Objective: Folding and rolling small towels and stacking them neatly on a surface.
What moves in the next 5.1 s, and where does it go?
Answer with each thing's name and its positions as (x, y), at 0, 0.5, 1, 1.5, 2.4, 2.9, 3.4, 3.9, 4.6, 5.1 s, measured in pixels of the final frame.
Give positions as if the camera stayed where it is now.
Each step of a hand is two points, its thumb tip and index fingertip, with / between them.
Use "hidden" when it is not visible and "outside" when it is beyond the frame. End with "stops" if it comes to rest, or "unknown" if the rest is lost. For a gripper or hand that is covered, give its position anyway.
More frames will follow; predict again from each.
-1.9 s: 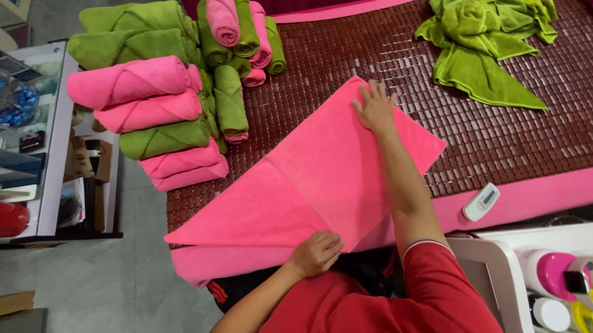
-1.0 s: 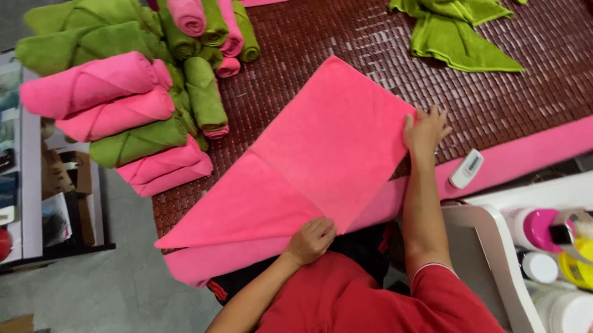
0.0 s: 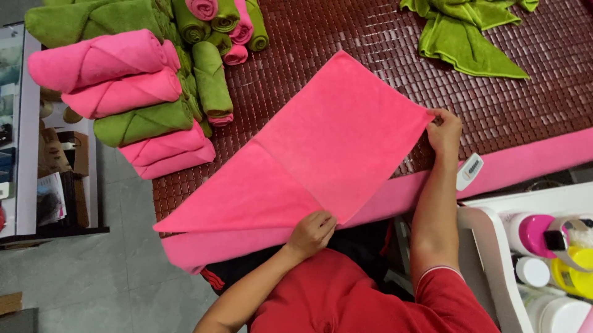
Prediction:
pink towel: (306, 153) (291, 138) (279, 142) (278, 141) (283, 145) (286, 142) (285, 144) (284, 144) stops
left hand: (335, 223)/(335, 220) (281, 171)/(283, 171) (248, 144)/(248, 147) (266, 170)/(252, 162) (266, 194)/(254, 186) (302, 158)/(272, 138) (309, 164)/(273, 136) (312, 170)/(272, 136) (301, 217)/(269, 189) (291, 241)/(267, 215)
right hand: (433, 121)/(426, 110) (392, 61)/(390, 56) (344, 52)/(344, 47) (356, 67)/(359, 52) (379, 76)/(377, 65) (308, 108)/(305, 86) (302, 115)/(301, 94) (355, 94)/(362, 73) (250, 174)/(239, 147) (276, 186)/(268, 152)

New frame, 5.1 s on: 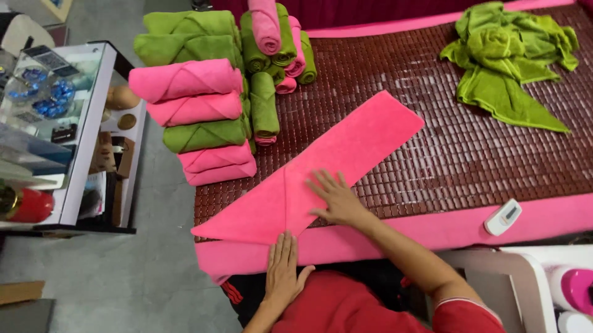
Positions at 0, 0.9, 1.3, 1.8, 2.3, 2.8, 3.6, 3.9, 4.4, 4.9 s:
pink towel: (315, 172) (313, 174) (321, 174) (335, 204) (365, 213) (339, 188) stops
left hand: (314, 267)/(294, 237) (293, 238)/(298, 222) (290, 236)/(294, 225) (272, 255)/(280, 249) (253, 222)/(257, 217) (295, 201)/(289, 185) (322, 195)/(294, 172) (322, 195)/(294, 171) (303, 204)/(276, 186) (282, 211)/(262, 201)
right hand: (308, 210)/(304, 177) (411, 124)/(419, 121) (428, 126)/(431, 118) (452, 199)/(448, 180) (491, 180)/(493, 179) (442, 155)/(449, 141) (360, 179)/(361, 158) (411, 149)/(424, 133) (308, 197)/(308, 172) (308, 197)/(309, 173)

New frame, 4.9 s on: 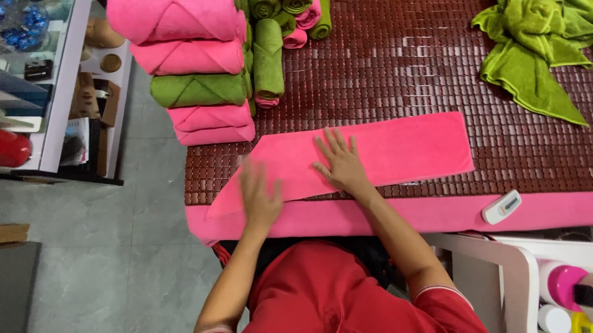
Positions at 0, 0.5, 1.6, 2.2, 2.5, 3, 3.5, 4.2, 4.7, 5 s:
pink towel: (346, 158) (340, 159) (313, 163) (316, 164) (308, 164) (308, 164) (314, 163) (312, 162) (314, 162) (325, 167)
left hand: (281, 176)/(261, 164) (321, 172)/(298, 139) (321, 170)/(298, 139) (330, 162)/(314, 141) (349, 128)/(339, 127) (350, 134)/(348, 126) (367, 183)/(358, 134) (320, 158)/(312, 138) (267, 139)/(268, 135) (281, 142)/(282, 137)
right hand: (310, 163)/(312, 138) (423, 131)/(439, 116) (350, 157)/(354, 155) (365, 158)/(363, 153) (395, 141)/(398, 134) (389, 145)/(391, 138) (377, 140)/(392, 117) (395, 145)/(410, 131) (401, 145)/(405, 146) (419, 155)/(426, 147)

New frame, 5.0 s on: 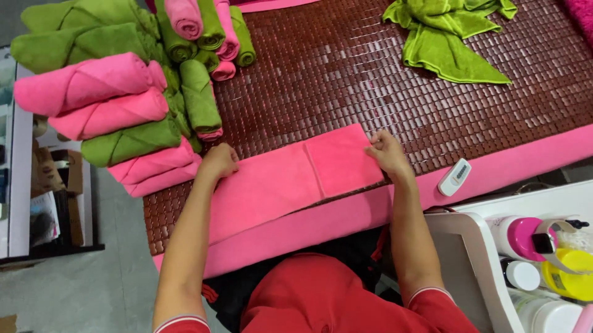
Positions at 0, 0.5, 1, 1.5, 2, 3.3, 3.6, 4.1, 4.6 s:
pink towel: (283, 182) (341, 127) (346, 121) (339, 135) (337, 138) (336, 130) (336, 129) (335, 125) (337, 118)
left hand: (236, 169)/(237, 164) (328, 85)/(333, 76) (356, 205)/(356, 190) (313, 210)/(320, 199) (301, 209)/(308, 205) (308, 181)/(311, 179) (311, 177)/(312, 177) (314, 187)/(315, 170) (314, 158)/(318, 152)
right hand: (366, 150)/(371, 140) (396, 184)/(399, 177) (396, 191)/(392, 182) (360, 211)/(356, 207) (358, 213)/(355, 207) (359, 184)/(357, 182) (346, 187)/(345, 183) (330, 177)/(331, 170) (324, 168)/(328, 158)

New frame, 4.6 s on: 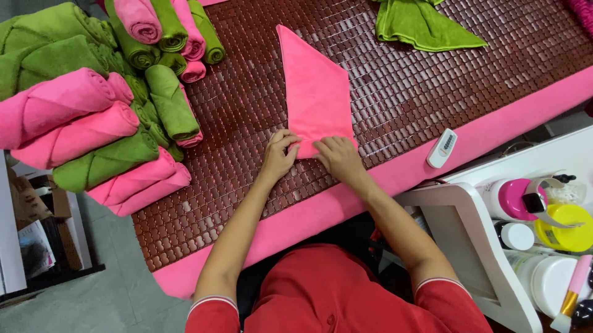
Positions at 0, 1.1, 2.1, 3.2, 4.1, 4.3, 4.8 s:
pink towel: (317, 102) (308, 134) (305, 119) (296, 142) (293, 134) (293, 134) (292, 124)
left hand: (300, 146)/(303, 140) (298, 175)/(296, 167) (292, 151)/(292, 135) (280, 152)/(282, 149) (283, 145)/(275, 138) (283, 142)/(275, 137) (282, 132)/(275, 117)
right hand: (312, 156)/(314, 144) (314, 177)/(314, 167) (301, 165)/(305, 144) (293, 167)/(298, 150) (292, 143)/(297, 134) (292, 155)/(297, 140) (287, 139)/(291, 123)

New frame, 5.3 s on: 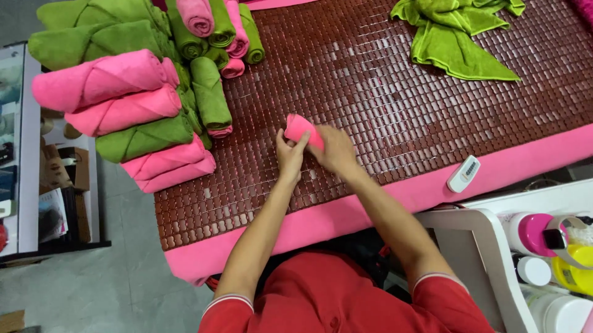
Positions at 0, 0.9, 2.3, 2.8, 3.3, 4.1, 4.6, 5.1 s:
pink towel: (308, 134) (284, 184) (277, 192) (274, 191) (274, 191) (272, 187) (285, 172) (307, 179)
left hand: (310, 132)/(283, 131) (293, 179)/(302, 166) (297, 184)/(296, 181) (299, 183)/(298, 184) (298, 180)/(296, 181) (302, 190)/(292, 162) (304, 178)/(292, 153) (295, 189)/(291, 174)
right hand: (309, 148)/(312, 133) (311, 194)/(303, 177) (306, 189)/(301, 190) (301, 181)/(297, 181) (296, 182)/(295, 176) (287, 182)/(293, 184) (291, 178)/(296, 155) (320, 189)/(315, 167)

